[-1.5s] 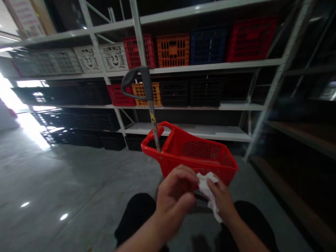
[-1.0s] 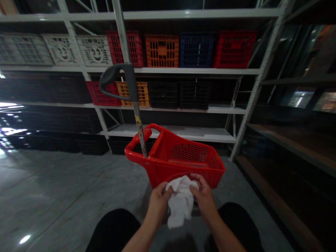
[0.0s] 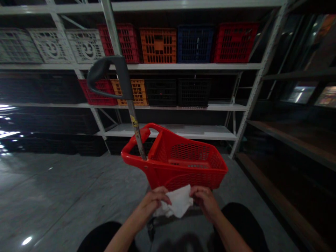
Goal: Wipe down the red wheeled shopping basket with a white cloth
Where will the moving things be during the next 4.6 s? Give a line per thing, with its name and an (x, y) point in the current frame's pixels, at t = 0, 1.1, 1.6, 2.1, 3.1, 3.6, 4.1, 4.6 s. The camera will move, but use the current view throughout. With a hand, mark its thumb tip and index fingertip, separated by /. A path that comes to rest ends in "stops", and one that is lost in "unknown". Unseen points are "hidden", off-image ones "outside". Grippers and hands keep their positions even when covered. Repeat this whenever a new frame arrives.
white cloth: (177, 201) (171, 163) (166, 164) (150, 157) (167, 161) (185, 164) (160, 158) (204, 165)
left hand: (166, 200)/(171, 208) (138, 152)/(130, 143) (144, 150)/(140, 154) (145, 147)/(139, 151) (144, 145)/(139, 150) stops
right hand: (194, 193)/(193, 196) (172, 162)/(171, 155) (170, 166)/(164, 161) (154, 158)/(149, 156) (168, 162)/(165, 162) (187, 165)/(184, 165) (163, 159)/(160, 160) (206, 167)/(203, 164)

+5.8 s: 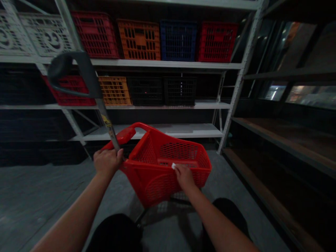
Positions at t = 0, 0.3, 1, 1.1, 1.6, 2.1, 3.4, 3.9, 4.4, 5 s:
red wheeled shopping basket: (160, 165) (161, 162) (152, 159) (151, 159) (150, 158) (149, 159) (148, 163) (151, 165) (157, 163) (158, 160)
white cloth: (174, 166) (204, 167) (187, 174) (189, 164) (177, 177) (182, 172) (184, 172) (186, 172) (166, 187) (175, 179)
left hand: (122, 150)/(116, 155) (123, 146)/(115, 142) (172, 168)/(170, 173) (169, 168)/(166, 174) (163, 169)/(161, 173) (163, 172)/(163, 177) (156, 180)/(155, 185) (151, 181)/(151, 186) (160, 177)/(160, 179) (167, 183)/(161, 188)
right hand: (177, 168)/(173, 167) (207, 169)/(203, 167) (190, 175)/(185, 174) (192, 168)/(188, 167) (179, 179)/(175, 177) (184, 175)/(180, 174) (187, 173)/(183, 172) (190, 172)/(186, 174) (167, 193)/(161, 191) (178, 186)/(173, 184)

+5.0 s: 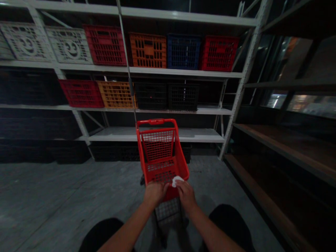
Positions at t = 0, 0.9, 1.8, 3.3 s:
red wheeled shopping basket: (161, 162) (156, 165) (156, 164) (155, 168)
white cloth: (177, 181) (176, 181) (174, 174) (163, 194)
left hand: (169, 184)/(163, 189) (170, 181)/(165, 187) (168, 186)/(162, 195) (155, 192)/(149, 201)
right hand: (179, 187)/(174, 185) (177, 185)/(175, 184) (175, 176)/(172, 175) (166, 192)/(162, 191)

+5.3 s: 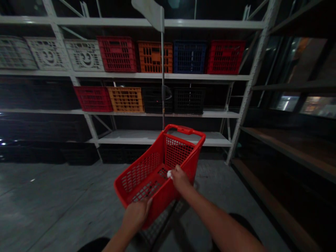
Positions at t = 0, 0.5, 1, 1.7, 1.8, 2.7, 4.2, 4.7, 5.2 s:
red wheeled shopping basket: (160, 175) (163, 175) (164, 174) (165, 173) (165, 173) (159, 175) (156, 175) (154, 175) (153, 177)
white cloth: (170, 174) (169, 175) (184, 164) (201, 151) (192, 158) (196, 156) (193, 171) (195, 171) (202, 147)
left hand: (151, 199)/(148, 204) (146, 198)/(142, 205) (154, 182)/(150, 188) (164, 178)/(156, 184) (164, 178)/(156, 184) (155, 179)/(147, 186) (182, 168)/(176, 173) (183, 169)/(177, 175) (182, 172)/(175, 177)

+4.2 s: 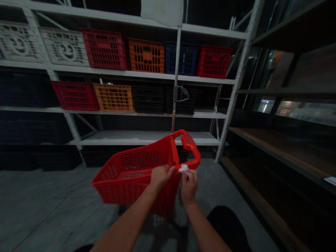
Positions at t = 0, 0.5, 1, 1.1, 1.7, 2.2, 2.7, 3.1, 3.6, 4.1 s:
red wheeled shopping basket: (147, 175) (145, 176) (144, 178) (144, 177) (147, 171) (147, 169) (146, 167) (145, 166) (148, 163) (151, 165)
white cloth: (184, 169) (186, 169) (193, 146) (193, 148) (187, 160) (172, 160) (171, 156) (180, 144) (171, 153) (163, 159)
left hand: (174, 167)/(168, 172) (175, 167)/(169, 174) (173, 171)/(167, 176) (173, 171)/(166, 175) (156, 170)/(153, 176) (183, 172)/(172, 175) (176, 172)/(166, 176) (173, 173)/(165, 176) (166, 173)/(157, 175) (160, 171)/(152, 173)
right hand: (185, 175)/(183, 174) (190, 174)/(187, 171) (195, 146)/(193, 145) (196, 148)/(193, 147) (190, 158)/(186, 158) (173, 153)/(172, 156) (174, 153)/(172, 156) (182, 144)/(182, 145) (175, 151)/(172, 152) (166, 161)/(163, 161)

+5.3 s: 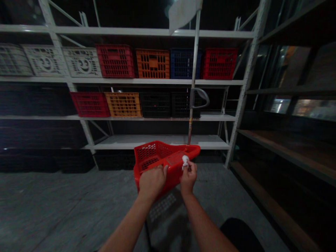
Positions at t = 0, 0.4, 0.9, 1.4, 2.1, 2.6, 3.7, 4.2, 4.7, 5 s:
red wheeled shopping basket: (162, 168) (160, 167) (158, 168) (157, 168) (158, 170) (159, 169) (154, 174) (151, 175) (156, 175) (158, 175)
white cloth: (185, 162) (189, 152) (187, 154) (185, 157) (190, 157) (195, 161) (187, 160) (181, 161) (180, 163) (192, 164)
left hand: (167, 167)/(160, 173) (166, 174)/(157, 174) (164, 175)/(155, 175) (162, 176)/(152, 177) (161, 176)/(152, 176) (164, 175)/(154, 175) (150, 179)/(142, 177) (142, 182)/(136, 177) (146, 182)/(140, 177) (145, 182)/(139, 177)
right hand: (188, 165)/(186, 160) (191, 152)/(188, 153) (187, 154)/(183, 155) (186, 156)/(183, 157) (190, 160)/(187, 155) (197, 159)/(197, 158) (187, 159)/(183, 160) (183, 160)/(182, 162) (183, 163)/(180, 168) (197, 161)/(193, 164)

